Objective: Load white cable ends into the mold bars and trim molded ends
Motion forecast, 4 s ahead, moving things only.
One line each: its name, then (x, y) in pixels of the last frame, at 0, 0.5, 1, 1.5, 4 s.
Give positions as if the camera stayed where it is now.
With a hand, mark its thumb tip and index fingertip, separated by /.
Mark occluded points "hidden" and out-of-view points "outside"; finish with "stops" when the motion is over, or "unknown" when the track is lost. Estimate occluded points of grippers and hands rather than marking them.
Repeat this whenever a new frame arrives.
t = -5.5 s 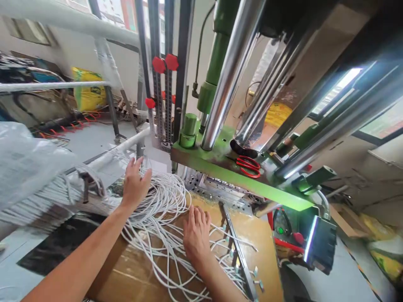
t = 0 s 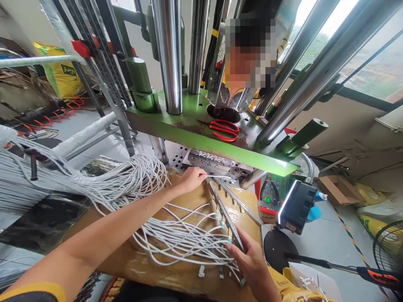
small bunch of white cables: (198, 221) (199, 227) (199, 224) (202, 224) (196, 174)
left hand: (205, 174)/(206, 178) (205, 203)/(209, 204) (208, 209)/(211, 212) (204, 204)/(210, 192) (197, 157)/(199, 160)
right hand: (227, 243)/(227, 223) (225, 248)/(228, 228) (225, 247)/(224, 228) (224, 246)/(225, 224) (229, 167)/(221, 162)

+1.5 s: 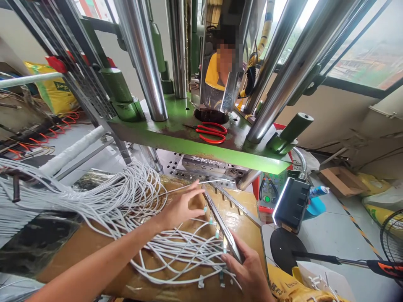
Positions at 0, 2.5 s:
small bunch of white cables: (200, 230) (193, 179)
left hand: (201, 209)/(207, 196) (192, 161)/(194, 164)
right hand: (223, 252)/(224, 228) (225, 169)/(217, 164)

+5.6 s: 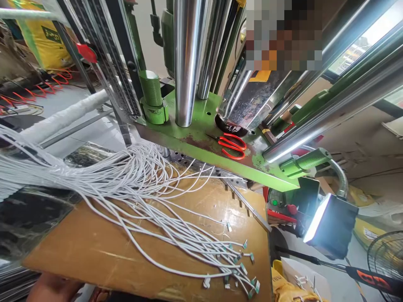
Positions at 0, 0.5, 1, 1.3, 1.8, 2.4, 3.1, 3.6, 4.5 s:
metal mold bar with pins: (247, 204) (247, 204) (247, 204) (247, 204) (247, 204) (247, 204) (247, 204) (239, 199) hidden
bundle of white cables: (183, 235) (183, 235) (182, 228) (183, 229) (185, 229) (189, 237) (187, 256) (192, 252) (185, 249)

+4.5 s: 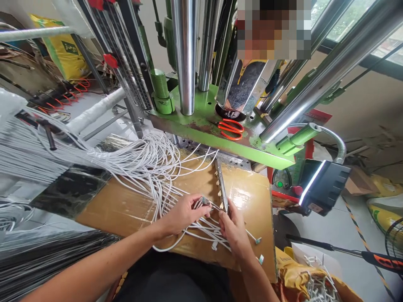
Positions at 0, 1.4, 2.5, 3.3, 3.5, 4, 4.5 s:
bundle of white cables: (195, 220) (192, 220) (193, 216) (191, 218) (191, 219) (190, 213) (191, 214)
left hand: (211, 209)/(210, 211) (205, 214)/(219, 216) (215, 200)/(215, 197) (214, 201)/(214, 203) (210, 201)/(217, 203) (212, 187)/(213, 186) (212, 188)/(216, 188)

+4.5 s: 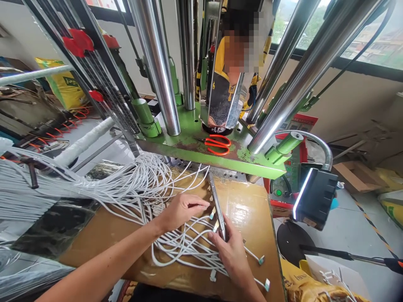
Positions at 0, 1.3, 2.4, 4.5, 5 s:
metal mold bar with pins: (217, 206) (227, 209) (226, 209) (236, 218) (236, 218)
small bunch of white cables: (191, 177) (191, 177) (191, 177) (196, 164) (214, 185)
bundle of white cables: (190, 235) (198, 233) (197, 232) (207, 227) (207, 227)
left hand: (206, 207)/(210, 206) (211, 198)/(215, 196) (211, 199)/(212, 203) (202, 159)/(206, 163) (211, 183)/(212, 195)
right hand: (210, 231)/(213, 214) (223, 233)/(227, 214) (222, 235)/(226, 215) unknown

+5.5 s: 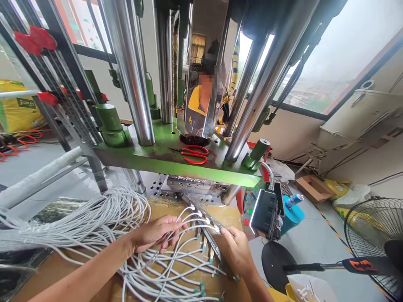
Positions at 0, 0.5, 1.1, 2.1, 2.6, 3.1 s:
metal mold bar with pins: (204, 215) (210, 220) (218, 214) stops
metal mold bar with pins: (213, 245) (213, 245) (213, 245) (213, 245) (202, 224) (213, 229)
small bunch of white cables: (188, 221) (187, 227) (158, 261) (173, 257) (123, 229) (133, 208)
left hand: (185, 222)/(186, 231) (184, 227)/(186, 238) (148, 258)/(146, 283) (176, 248)/(175, 262) (130, 210)/(133, 219) (132, 212)/(141, 200)
right hand: (222, 228)/(224, 241) (224, 233)/(228, 248) (173, 267)/(179, 240) (179, 235)/(178, 251) (196, 249)/(194, 237) (221, 258)/(220, 247)

